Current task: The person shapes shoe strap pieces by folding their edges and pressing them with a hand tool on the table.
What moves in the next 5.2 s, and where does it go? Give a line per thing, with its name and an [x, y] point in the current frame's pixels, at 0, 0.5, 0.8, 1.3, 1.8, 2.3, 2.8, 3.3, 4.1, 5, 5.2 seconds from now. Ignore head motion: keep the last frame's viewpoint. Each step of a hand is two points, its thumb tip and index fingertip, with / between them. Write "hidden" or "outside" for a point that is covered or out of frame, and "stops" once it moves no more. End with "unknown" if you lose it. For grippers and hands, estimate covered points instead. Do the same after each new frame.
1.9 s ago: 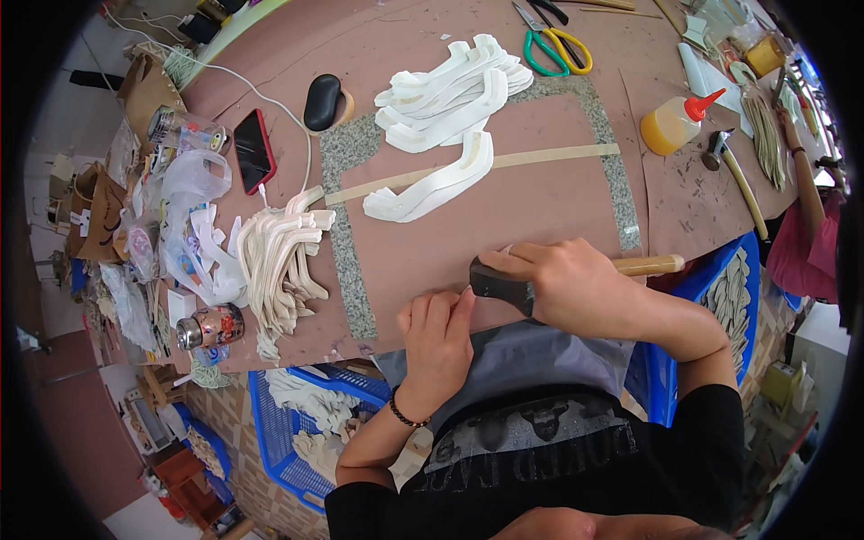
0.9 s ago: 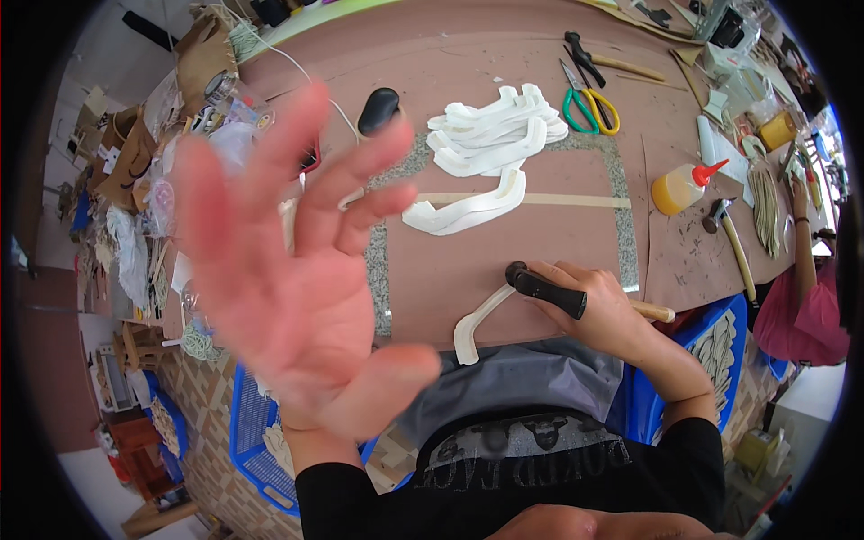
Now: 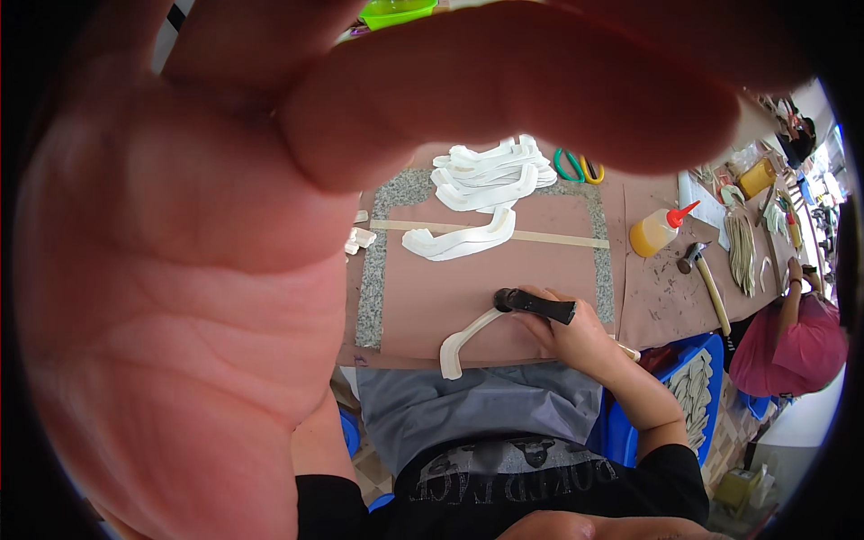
black-headed hammer with wooden handle: [540, 306] [540, 303] [524, 295] [519, 289] [537, 302] [563, 311] [561, 322] [545, 320] [501, 297] stops
curved cream shoe strap: [467, 331] [467, 331] [467, 331] [467, 331] [467, 331] [504, 327] [512, 322] [502, 320] [479, 322] stops
left hand: [560, 373]/[596, 83] [624, 345]/[671, 2] unknown
right hand: [519, 320]/[518, 292] [518, 316]/[517, 294] [506, 309]/[507, 292] [502, 307]/[513, 299] [514, 317]/[511, 295] [545, 318]/[542, 289] [549, 334]/[543, 300] [533, 333]/[528, 301] [498, 319]/[509, 306] [496, 316]/[505, 300] [496, 321]/[509, 309]

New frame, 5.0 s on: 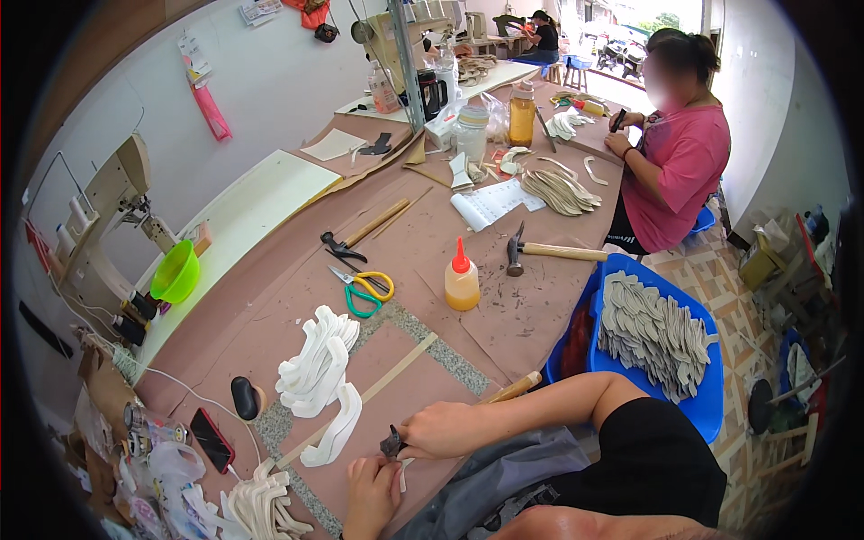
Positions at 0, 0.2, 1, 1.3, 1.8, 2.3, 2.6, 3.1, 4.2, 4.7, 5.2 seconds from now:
black-headed hammer with wooden handle: [394, 444] [399, 441] [390, 450] [388, 449] [403, 441] [407, 441] [406, 441] [402, 446] [376, 438] [380, 447] [383, 450]

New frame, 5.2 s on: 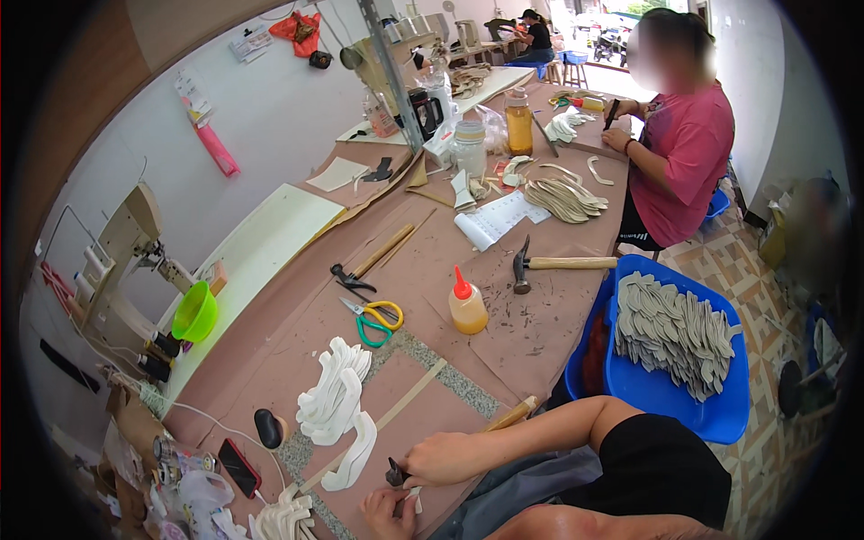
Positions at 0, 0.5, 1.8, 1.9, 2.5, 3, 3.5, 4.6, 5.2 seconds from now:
black-headed hammer with wooden handle: [398, 474] [422, 461] [424, 469] [424, 473] [418, 475] [419, 474] [414, 479] [426, 479] [430, 485]
curved cream shoe strap: [414, 494] [424, 491] [425, 487] [427, 490] [426, 493] [425, 493] [427, 495] [428, 496] [435, 500]
left hand: [422, 502]/[403, 486] [424, 496]/[417, 492] [433, 500]/[422, 494] [434, 502]/[422, 494] [427, 504]/[419, 498] [433, 508]/[426, 500] [434, 510]/[423, 499] [437, 512]/[425, 503] [466, 515]/[439, 506]
right hand: [409, 488]/[413, 473] [423, 482]/[424, 467] [427, 481]/[405, 472] [429, 483]/[406, 474] [424, 484]/[398, 477] [422, 481]/[397, 474] [415, 488]/[395, 477] [439, 482]/[402, 480] [440, 491]/[402, 486]

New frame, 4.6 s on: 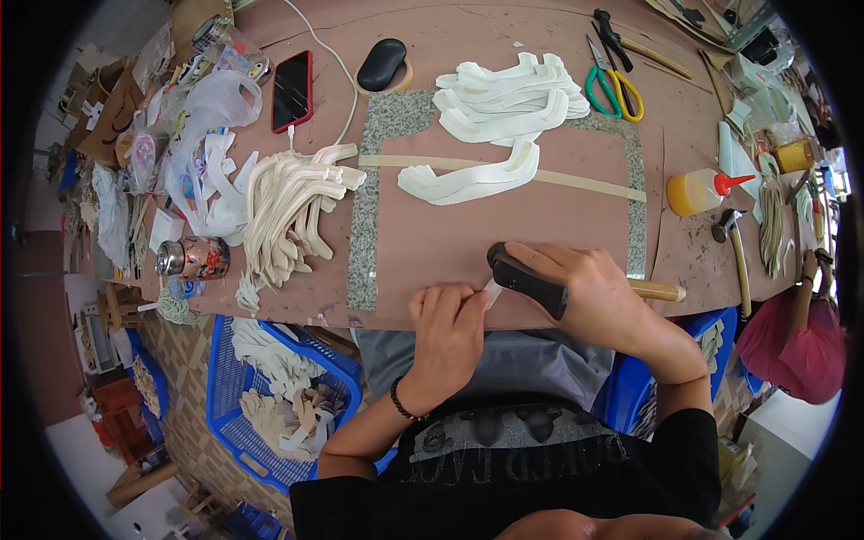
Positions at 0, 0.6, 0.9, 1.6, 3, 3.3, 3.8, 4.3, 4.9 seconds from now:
black-headed hammer with wooden handle: [533, 283] [531, 294] [533, 299] [529, 305] [596, 236] [575, 225] [568, 227] [603, 249] [605, 288]
curved cream shoe strap: [493, 290] [487, 298] [487, 298] [488, 314] hidden hidden hidden hidden hidden
curved cream shoe strap: [475, 178] [475, 178] [475, 178] [475, 178] [497, 174] [483, 184] [497, 237] [511, 297] [489, 279]
curved cream shoe strap: [477, 188] [477, 188] [477, 188] [477, 188] [500, 182] [485, 194] [480, 187] [477, 197] [477, 197]
left hand: [479, 313]/[485, 296] [494, 339]/[488, 309] [496, 342]/[491, 310] [500, 346]/[494, 313] [468, 186]/[472, 169] [460, 176]/[461, 175] [446, 202]/[449, 196] [496, 302]/[513, 259] [543, 292]/[539, 277]
right hand: [536, 297]/[513, 260] [527, 307]/[504, 266] [527, 313]/[504, 268] [519, 318]/[502, 276] [574, 242]/[579, 219] [563, 235]/[569, 221] [556, 239]/[560, 216] [578, 258]/[585, 226] [585, 299]/[587, 267]

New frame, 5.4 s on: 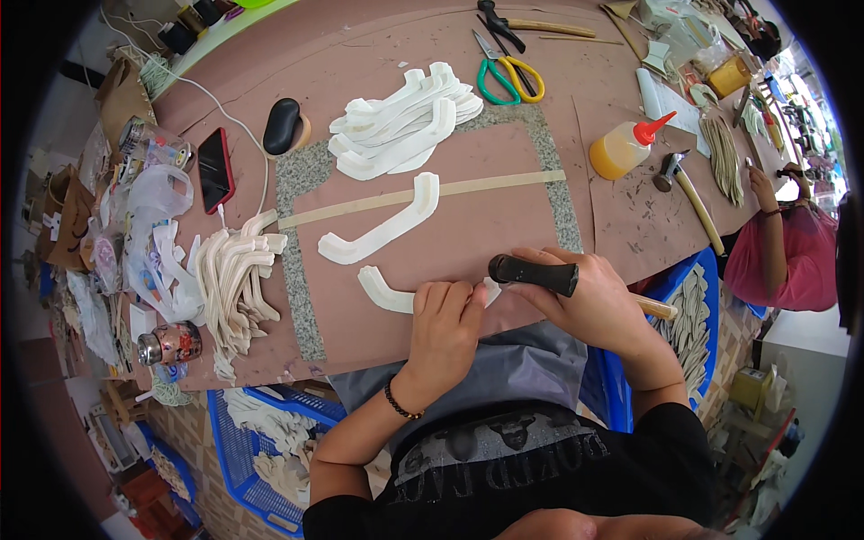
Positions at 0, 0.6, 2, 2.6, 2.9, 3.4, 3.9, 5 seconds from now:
black-headed hammer with wooden handle: [541, 275] [538, 274] [550, 255] [543, 263] [532, 272] [509, 305] [529, 270] [523, 299]
curved cream shoe strap: [424, 302] [421, 304] [469, 296] [480, 282] [474, 286] [460, 294] [470, 286] [495, 259]
left hand: [479, 309]/[479, 286] [468, 323]/[475, 293] [495, 294]/[493, 270] [474, 314]/[479, 276] [463, 323]/[467, 286] [442, 334]/[449, 304] [449, 321]/[458, 301] [442, 340]/[458, 310]
right hand: [517, 292]/[514, 260] [521, 294]/[513, 256] [533, 262]/[525, 219] [526, 277]/[518, 234] [520, 288]/[506, 244] [511, 311]/[484, 261] [519, 286]/[503, 238] [515, 321]/[493, 267]

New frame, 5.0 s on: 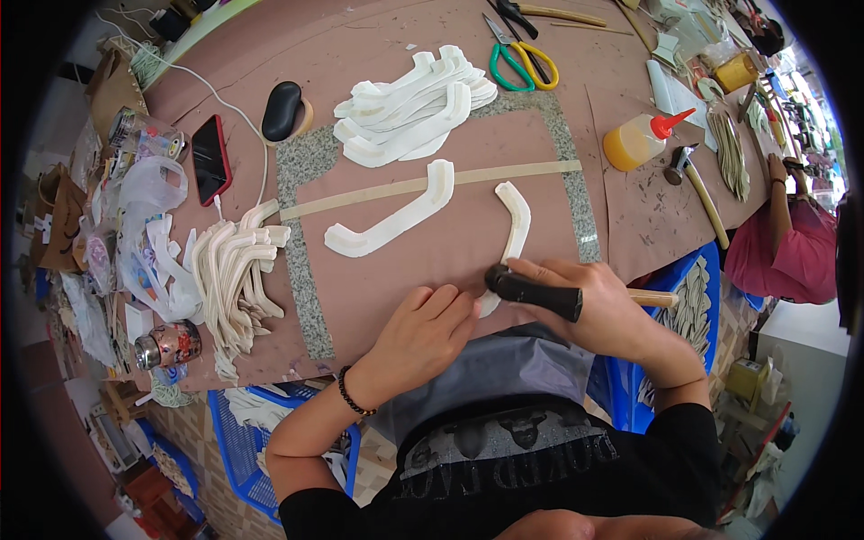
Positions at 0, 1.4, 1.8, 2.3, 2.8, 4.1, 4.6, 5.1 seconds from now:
black-headed hammer with wooden handle: [541, 293] [502, 302] [521, 263] [558, 289] [561, 275] [536, 264] [515, 266] [517, 264]
curved cream shoe strap: [513, 251] [507, 256] [502, 264] [449, 322] [458, 320] stops
left hand: [455, 334]/[472, 303] [465, 345]/[467, 318] [456, 331]/[455, 304] [482, 284]/[497, 273] [486, 281]/[494, 268] [460, 300]/[474, 276] [458, 293]/[458, 274] [457, 306]/[464, 281]
right hand: [532, 315]/[512, 260] [496, 317]/[470, 275] [504, 288]/[490, 248] [538, 309]/[528, 264] [538, 293]/[531, 256] [521, 280]/[506, 245] [506, 283]/[496, 252] [504, 285]/[492, 248]

